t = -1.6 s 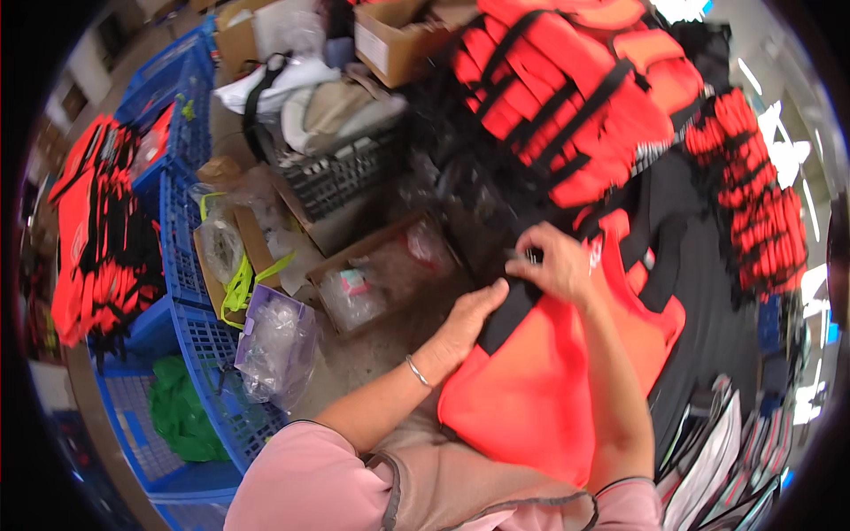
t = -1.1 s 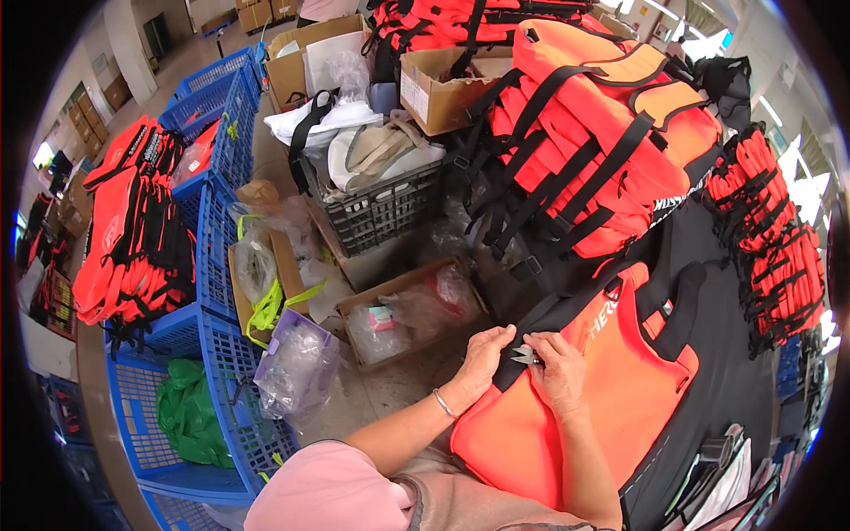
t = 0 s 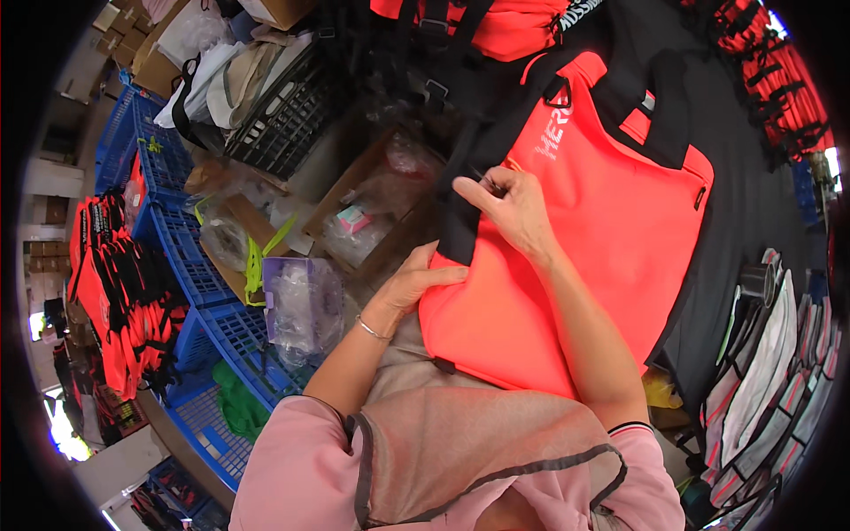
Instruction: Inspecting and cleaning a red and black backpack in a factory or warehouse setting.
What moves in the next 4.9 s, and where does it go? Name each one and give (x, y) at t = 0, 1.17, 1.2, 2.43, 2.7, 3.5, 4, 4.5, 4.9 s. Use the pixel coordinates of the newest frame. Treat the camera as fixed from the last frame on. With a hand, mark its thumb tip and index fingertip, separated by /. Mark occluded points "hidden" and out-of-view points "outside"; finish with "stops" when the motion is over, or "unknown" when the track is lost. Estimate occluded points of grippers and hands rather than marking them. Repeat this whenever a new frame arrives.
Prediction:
red and black backpack: (571, 239) (576, 251) (577, 250) (573, 239) (567, 230) (585, 241) (603, 243) (609, 263) (595, 230)
thread snips with orange cord: (491, 183) (679, 231) (676, 231) (666, 226) (679, 201) (704, 138) (733, 173) (712, 224) (719, 333)
left hand: (465, 270)/(473, 245) (449, 128)/(442, 96) (449, 127)/(442, 98) (479, 283)/(458, 268) (462, 260)/(419, 196) (654, 216)/(656, 176) (651, 146)/(647, 136) (783, 200)/(767, 156) (610, 345)/(619, 338)
right hand: (463, 183)/(487, 200) (673, 214)/(673, 213) (671, 219)/(672, 217) (663, 218)/(663, 220) (668, 208)/(661, 209) (697, 137)/(699, 142) (717, 161)/(715, 160) (707, 217)/(711, 217) (724, 326)/(725, 310)

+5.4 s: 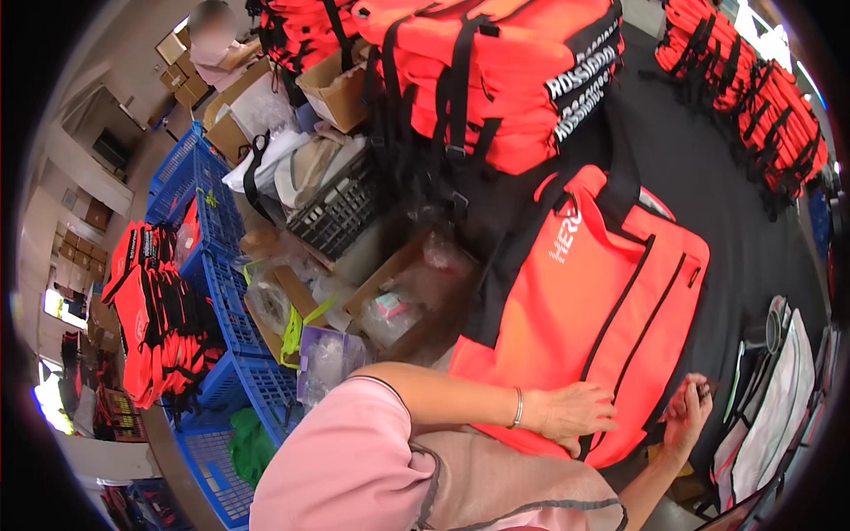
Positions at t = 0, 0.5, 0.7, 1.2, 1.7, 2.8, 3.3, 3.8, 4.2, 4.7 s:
thread snips with orange cord: (703, 390) (676, 376) (675, 373) (665, 363) (630, 350) (639, 159) (677, 200) (724, 312) (626, 313) (617, 364)
left hand: (585, 455)/(616, 427) (573, 430)/(591, 415) (567, 437)/(603, 419) (592, 360)/(585, 357) (600, 333)/(570, 359) (563, 242)/(565, 229) (576, 156)/(577, 149) (668, 282)/(676, 256) (601, 359)/(611, 336) (581, 359)/(592, 344)
right hand: (693, 384)/(690, 380) (663, 373)/(660, 371) (660, 368)/(656, 365) (651, 357)/(648, 349) (615, 355)/(610, 361) (628, 154)/(624, 181) (656, 183)/(655, 202) (710, 280)/(716, 263) (607, 308)/(591, 317) (617, 367)/(620, 364)

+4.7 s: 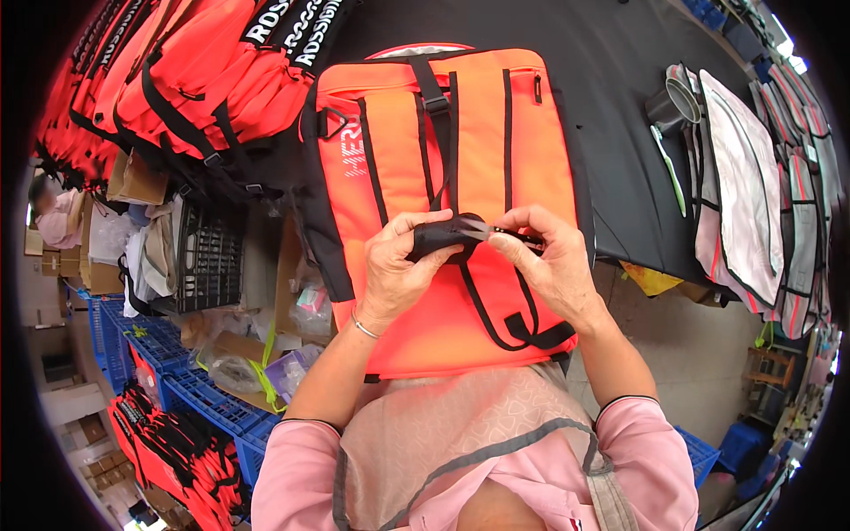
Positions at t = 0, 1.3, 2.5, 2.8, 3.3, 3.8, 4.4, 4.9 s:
red and black backpack: (445, 206) (441, 214) (434, 262) (433, 256) (447, 250) stops
thread snips with orange cord: (494, 234) (565, 206) (521, 181) (482, 254) (465, 333) (442, 342) (432, 342) (433, 335)
left hand: (456, 248)/(455, 228) (454, 341)/(457, 315) (408, 414)/(408, 391) (397, 371)/(378, 345) (415, 359)/(413, 351) (414, 355)/(409, 352) (416, 355)/(411, 351) (412, 351)/(408, 345)
right hand: (494, 238)/(500, 230) (529, 200)/(535, 195) (490, 190)/(504, 155) (467, 262)/(467, 247) (461, 351)/(465, 325) (457, 350)/(458, 333) (455, 352)/(451, 344) (443, 340)/(450, 330)

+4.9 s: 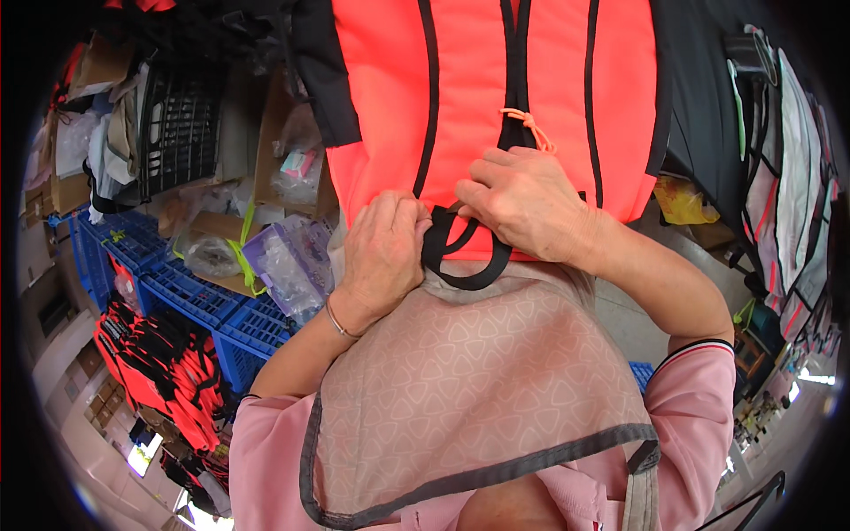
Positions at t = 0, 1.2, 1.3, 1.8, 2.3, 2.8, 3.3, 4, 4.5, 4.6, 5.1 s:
red and black backpack: (489, 100) (489, 101) (488, 100) (490, 103) (490, 103) (485, 98) (504, 56) (521, 44) (508, 58) (512, 56) (531, 49)
thread snips with orange cord: (457, 206) (453, 204) (457, 198) (523, 204) (543, 205) (524, 151) (534, 134) (695, 51) stops
white and green toothbrush: (737, 106) (737, 106) (737, 106) (737, 106) (737, 106) (737, 106) (737, 106) (725, 89) (761, 93) (783, 93) (765, 70)
left hand: (424, 225)/(420, 216) (428, 227)/(424, 217) (424, 225)/(421, 219) (289, 262)/(288, 257) (466, 252)/(435, 132) (473, 250)/(479, 215) (434, 253)/(431, 201) (300, 71)/(293, 61) outside (537, 21)/outside outside
right hand: (469, 215)/(482, 202) (466, 207)/(476, 196) (468, 202)/(482, 190) (521, 229)/(521, 171) (534, 217)/(536, 187) (492, 155)/(522, 132) (521, 142)/(539, 118) (725, 119)/(733, 111) (757, 122)/(761, 117) (780, 117)/(782, 113) (771, 91)/(769, 93)

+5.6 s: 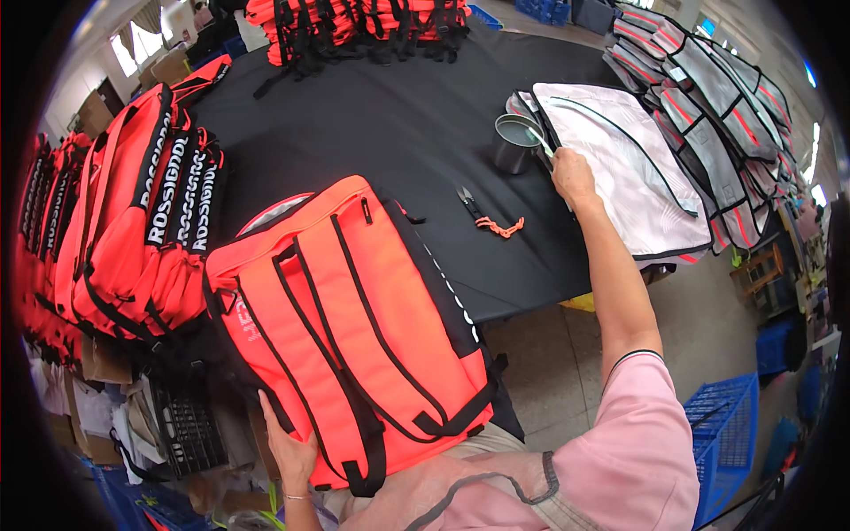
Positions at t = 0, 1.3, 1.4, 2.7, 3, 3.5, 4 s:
red and black backpack: (356, 332) (338, 338) (337, 339) (334, 335) (331, 335) (329, 335) (320, 332)
white and green toothbrush: (543, 145) (363, 219) (354, 226) (387, 230) (351, 215) (349, 239) (364, 233)
left hand: (314, 430)/(258, 391) (373, 290)/(356, 262) (373, 290)/(356, 262) (372, 291)/(358, 265) (371, 292)/(357, 265) (373, 292)/(359, 265) (302, 265)/(270, 231)
right hand: (558, 151)/(558, 154) (407, 217)/(402, 211) (396, 220)/(392, 215) (426, 224)/(427, 221) (391, 213)/(392, 208) (387, 230)/(390, 224) (403, 229)/(406, 222)

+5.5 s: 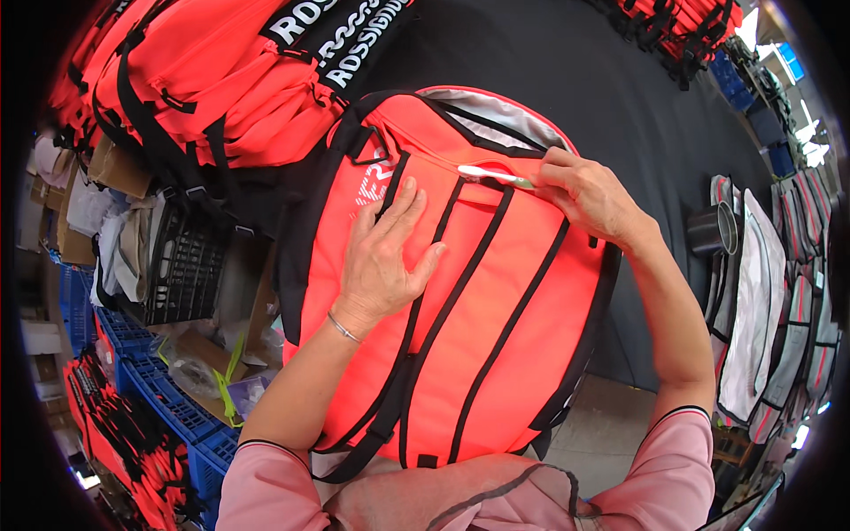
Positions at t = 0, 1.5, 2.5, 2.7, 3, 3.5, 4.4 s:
white and green toothbrush: (497, 175) (455, 138) (522, 172) (650, 128) (715, 221) (717, 283) (704, 301)
left hand: (434, 248)/(421, 193) (437, 251)/(422, 196) (433, 246)/(419, 196) (414, 241)/(407, 196) unknown
right hand: (538, 191)/(538, 183) (513, 162)/(508, 153) (566, 175)/(565, 175) (672, 167)/(669, 152) (716, 247)/(719, 239) (706, 302)/(708, 298) (588, 276)/(593, 295)

